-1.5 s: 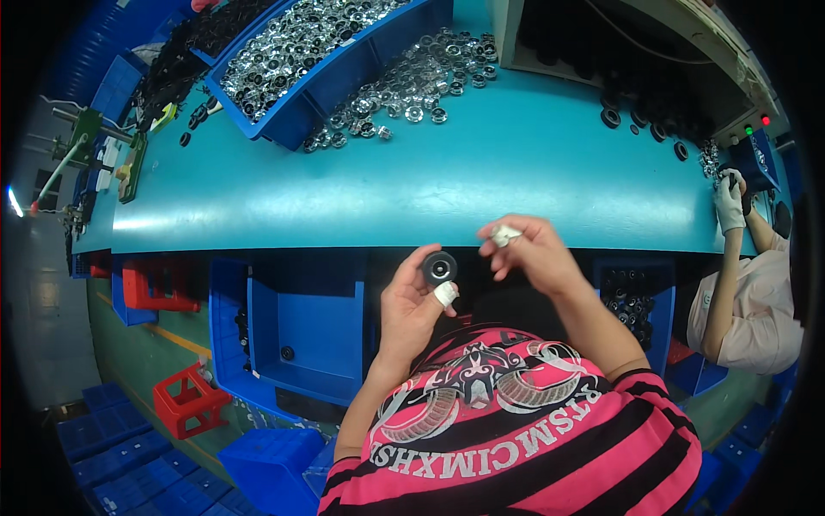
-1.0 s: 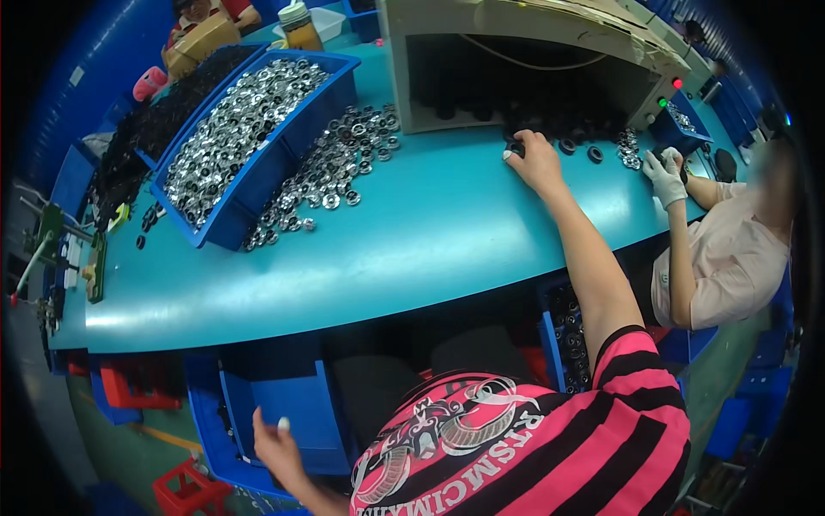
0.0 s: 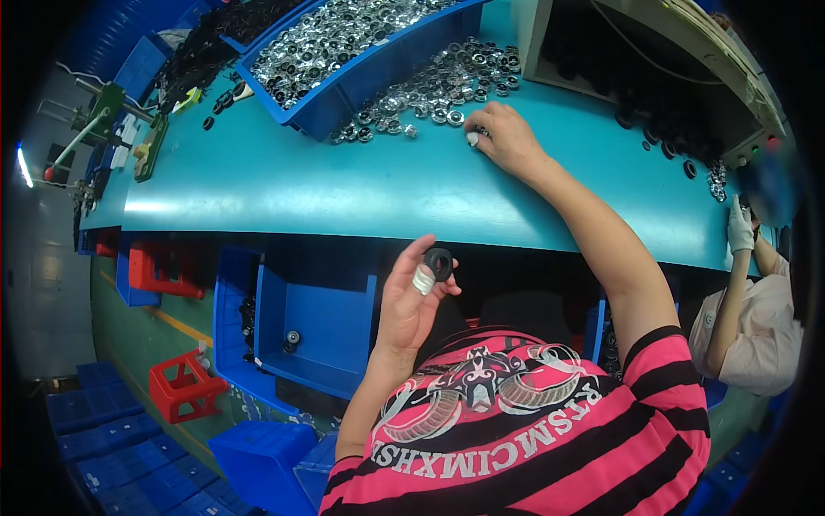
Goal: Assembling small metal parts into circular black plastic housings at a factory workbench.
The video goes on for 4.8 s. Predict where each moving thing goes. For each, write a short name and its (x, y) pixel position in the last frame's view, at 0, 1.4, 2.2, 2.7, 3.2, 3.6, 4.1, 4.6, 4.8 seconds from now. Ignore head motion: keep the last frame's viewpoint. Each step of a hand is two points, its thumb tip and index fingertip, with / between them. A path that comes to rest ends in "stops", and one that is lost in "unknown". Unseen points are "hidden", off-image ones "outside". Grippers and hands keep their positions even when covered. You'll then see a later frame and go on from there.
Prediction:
black rubber tire: (438, 264) (468, 260) (457, 260) (452, 267) (452, 261) (455, 257) (478, 256) stops
chrome wheel hub: (480, 132) (479, 266) (462, 268) (451, 270) (451, 264) (454, 260) (480, 258) (474, 258) (473, 257)
left hand: (428, 269)/(433, 240) (466, 279)/(459, 246) (459, 270)/(461, 250) (452, 272)/(452, 251) (452, 264)/(454, 249) (454, 258)/(457, 245) (478, 277)/(471, 236) stops
right hand: (475, 141)/(469, 129) (488, 274)/(483, 258) (472, 284)/(466, 260) (467, 289)/(461, 264) (469, 279)/(460, 256) (470, 274)/(465, 251) (484, 263)/(474, 251) (485, 256)/(471, 250) (490, 253)/(474, 246)

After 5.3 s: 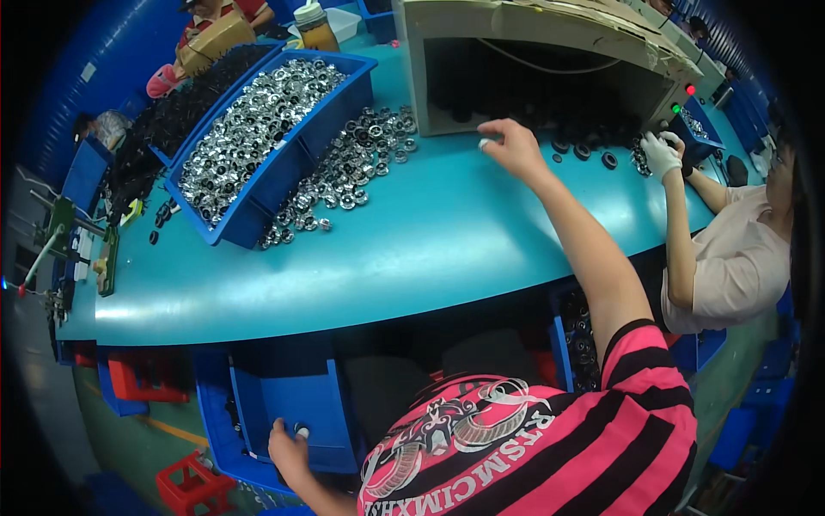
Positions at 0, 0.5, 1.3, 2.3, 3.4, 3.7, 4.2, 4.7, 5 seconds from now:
black rubber tire: (340, 388) (283, 437) stops
chrome wheel hub: (341, 389) (283, 437) stops
black rubber tire: hidden (421, 203) (396, 335) (394, 335) (389, 335) (392, 335) (394, 328) (399, 323) (407, 325)
chrome wheel hub: hidden hidden (406, 164) (421, 326) (389, 338) (392, 336) (394, 331) (401, 323) (409, 326)
left hand: (296, 430)/(280, 415) (381, 357)/(379, 331) (364, 338)/(384, 309) (360, 333)/(386, 328) (386, 339)/(382, 321) (391, 336)/(385, 320) (392, 330)/(392, 314) (402, 339)/(387, 307) (409, 344)/(391, 310)
right hand: (481, 146)/(480, 130) (426, 219)/(419, 188) (416, 166)/(406, 158) (420, 344)/(410, 319) (412, 348)/(398, 320) (410, 347)/(397, 326) (414, 338)/(398, 321) (411, 332)/(399, 317) (413, 330)/(403, 320)

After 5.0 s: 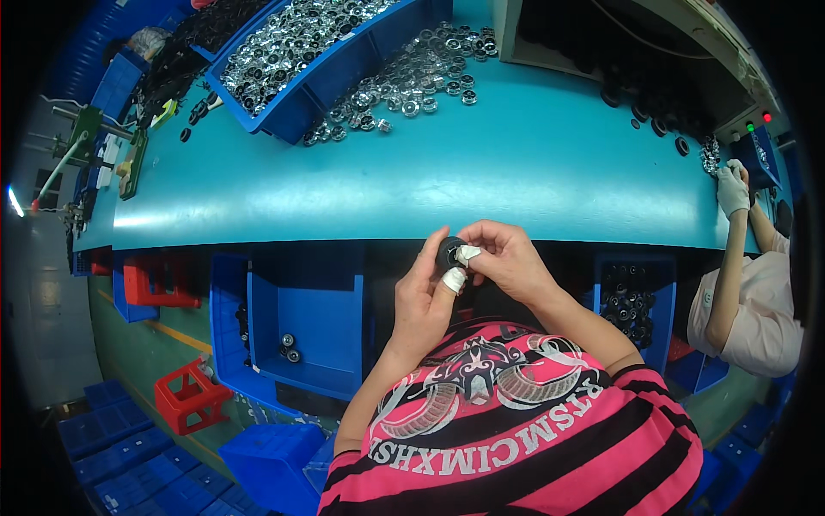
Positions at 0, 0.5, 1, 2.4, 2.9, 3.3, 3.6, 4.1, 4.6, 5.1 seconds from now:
black rubber tire: (452, 253) (450, 257) hidden (290, 331) stops
chrome wheel hub: (455, 254) (451, 258) hidden (290, 331) stops
black rubber tire: hidden hidden (573, 45) (425, 258) (435, 271) (422, 271) (432, 268) (442, 262) (430, 271) (445, 271)
chrome wheel hub: (468, 97) (468, 97) (468, 97) hidden (477, 104) (466, 231) (463, 255) (452, 264) (430, 272) (445, 274)
left hand: (455, 273)/(442, 231) (455, 270)/(448, 233) (322, 353)/(305, 335) (397, 259)/(423, 233) (404, 269)/(428, 241) (393, 265)/(418, 265) (400, 264)/(421, 266) (435, 268)/(437, 242) (432, 269)/(434, 252) (445, 270)/(450, 254)
right hand: (462, 259)/(452, 246) (465, 251)/(455, 258) (548, 66)/(549, 48) (469, 134)/(457, 107) (478, 112)/(472, 99) (473, 247)/(461, 221) (467, 273)/(458, 246) (461, 276)/(452, 250) (463, 283)/(452, 250) (462, 283)/(456, 261)

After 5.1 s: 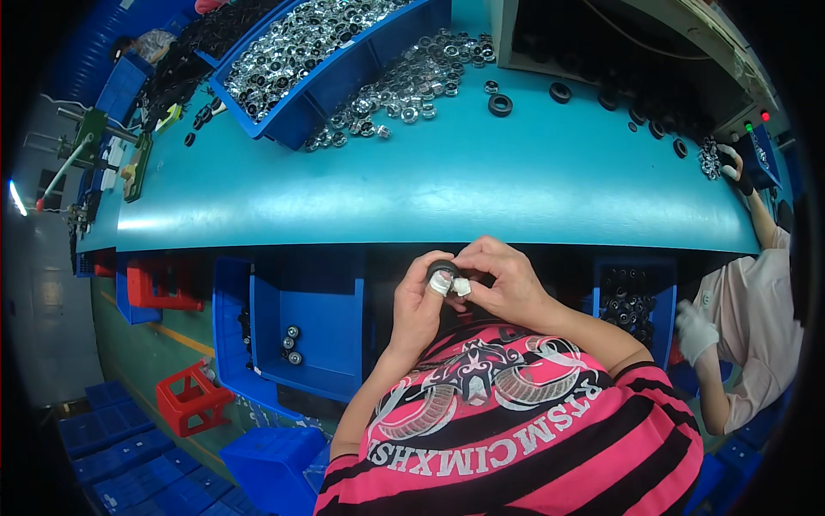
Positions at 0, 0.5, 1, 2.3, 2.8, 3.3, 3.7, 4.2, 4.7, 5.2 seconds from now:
black rubber tire: (442, 273) (443, 266) (452, 274) (293, 332) stops
chrome wheel hub: (442, 276) (443, 268) (456, 275) (293, 332) stops
black rubber tire: (500, 104) (500, 104) (500, 104) (464, 174) (446, 228) (430, 275) (423, 274) (434, 271) (438, 268) (443, 268)
chrome wheel hub: (491, 86) (491, 86) (491, 86) (440, 172) (415, 265) (438, 263) (474, 241) (448, 268) stops
left hand: (443, 273)/(448, 258) (446, 278)/(440, 244) (457, 289)/(449, 249) (436, 276)/(444, 250) (405, 271)/(427, 253) (405, 271)/(431, 251) (393, 268)/(421, 248) (419, 274)/(431, 249) (430, 276)/(433, 252) (432, 273)/(441, 252)
right hand: (459, 286)/(453, 265) (462, 274)/(452, 257) (462, 273)/(454, 262) (453, 171)/(443, 150) (431, 279)/(414, 252) (448, 273)/(438, 243) (474, 261)/(468, 230) (460, 282)/(447, 257) (461, 280)/(456, 258) (461, 283)/(461, 268)

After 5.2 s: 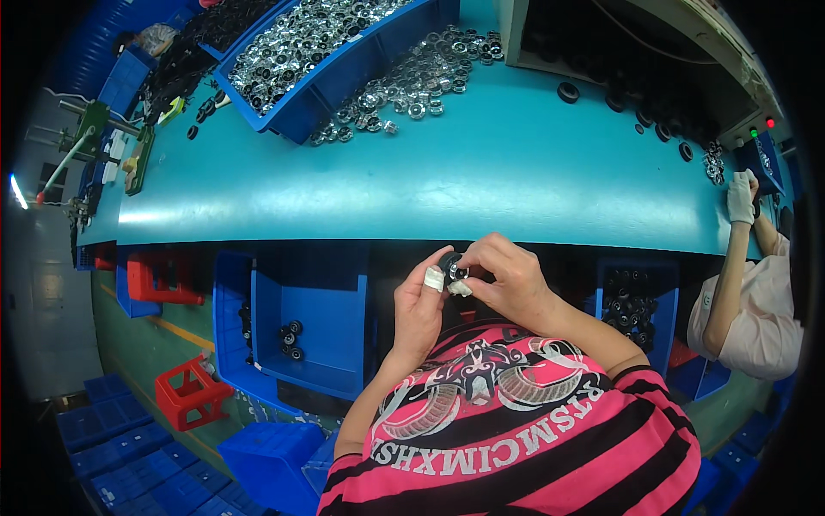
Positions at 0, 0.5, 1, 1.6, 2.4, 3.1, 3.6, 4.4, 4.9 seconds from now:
black rubber tire: (450, 266) (428, 272) (435, 268) (443, 263) (447, 275) (443, 275) (442, 277) (443, 279) (436, 274)
chrome wheel hub: (458, 271) (429, 273) (436, 269) (445, 265) (449, 279) (444, 275) (443, 278) (445, 277) (435, 275)
left hand: (438, 271)/(446, 249) (424, 270)/(429, 254) (439, 270)/(438, 252) (436, 271)/(444, 249) (430, 271)/(437, 259) (455, 286)/(445, 253) (454, 289)/(444, 258) (458, 294)/(446, 257) (439, 281)/(429, 256)
right hand: (466, 281)/(467, 266) (459, 285)/(451, 257) (458, 277)/(453, 261) (455, 271)/(453, 259) (455, 284)/(446, 274) (459, 266)/(447, 257) (456, 266)/(448, 259) (458, 272)/(443, 250) (458, 280)/(450, 274)

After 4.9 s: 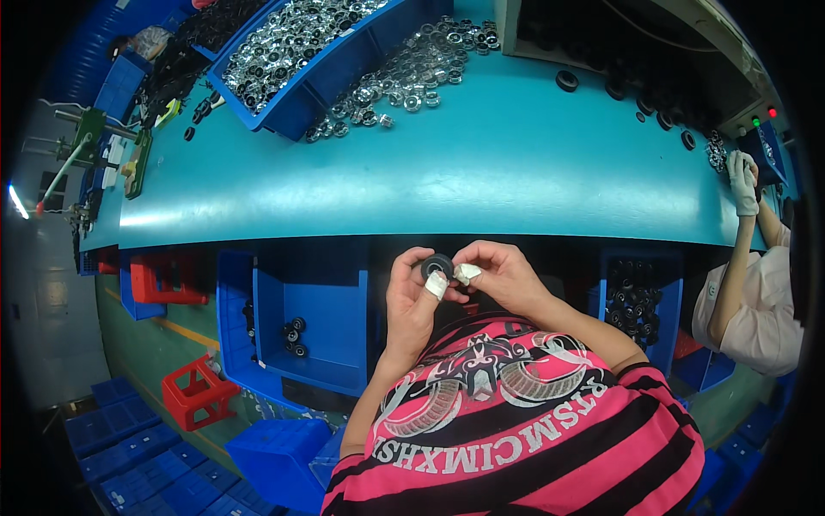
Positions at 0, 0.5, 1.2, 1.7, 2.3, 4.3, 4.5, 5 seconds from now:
black rubber tire: (437, 268) (455, 272) (528, 289) (513, 281) (472, 287) (305, 344) stops
chrome wheel hub: (436, 270) (455, 274) (528, 289) (514, 281) hidden (305, 344) stops
black rubber tire: (566, 80) (566, 80) (566, 80) (566, 80) (566, 80) (440, 251) (434, 258) (432, 253)
chrome wheel hub: (384, 120) (384, 120) (384, 120) (384, 120) (384, 120) (384, 120) (384, 120) (459, 182)
left hand: (440, 275)/(429, 251) (461, 282)/(445, 253) (533, 302)/(533, 273) (513, 296)/(514, 261) (463, 287)/(471, 274) (424, 250)/(442, 218) (397, 254)/(430, 226) (394, 244)/(427, 238)
right hand: (459, 274)/(451, 268) (469, 280)/(462, 273) (542, 293)/(526, 286) (516, 290)/(507, 281) (474, 300)/(471, 290) (456, 243)/(443, 211) (401, 133)/(386, 119) (463, 191)/(443, 175)

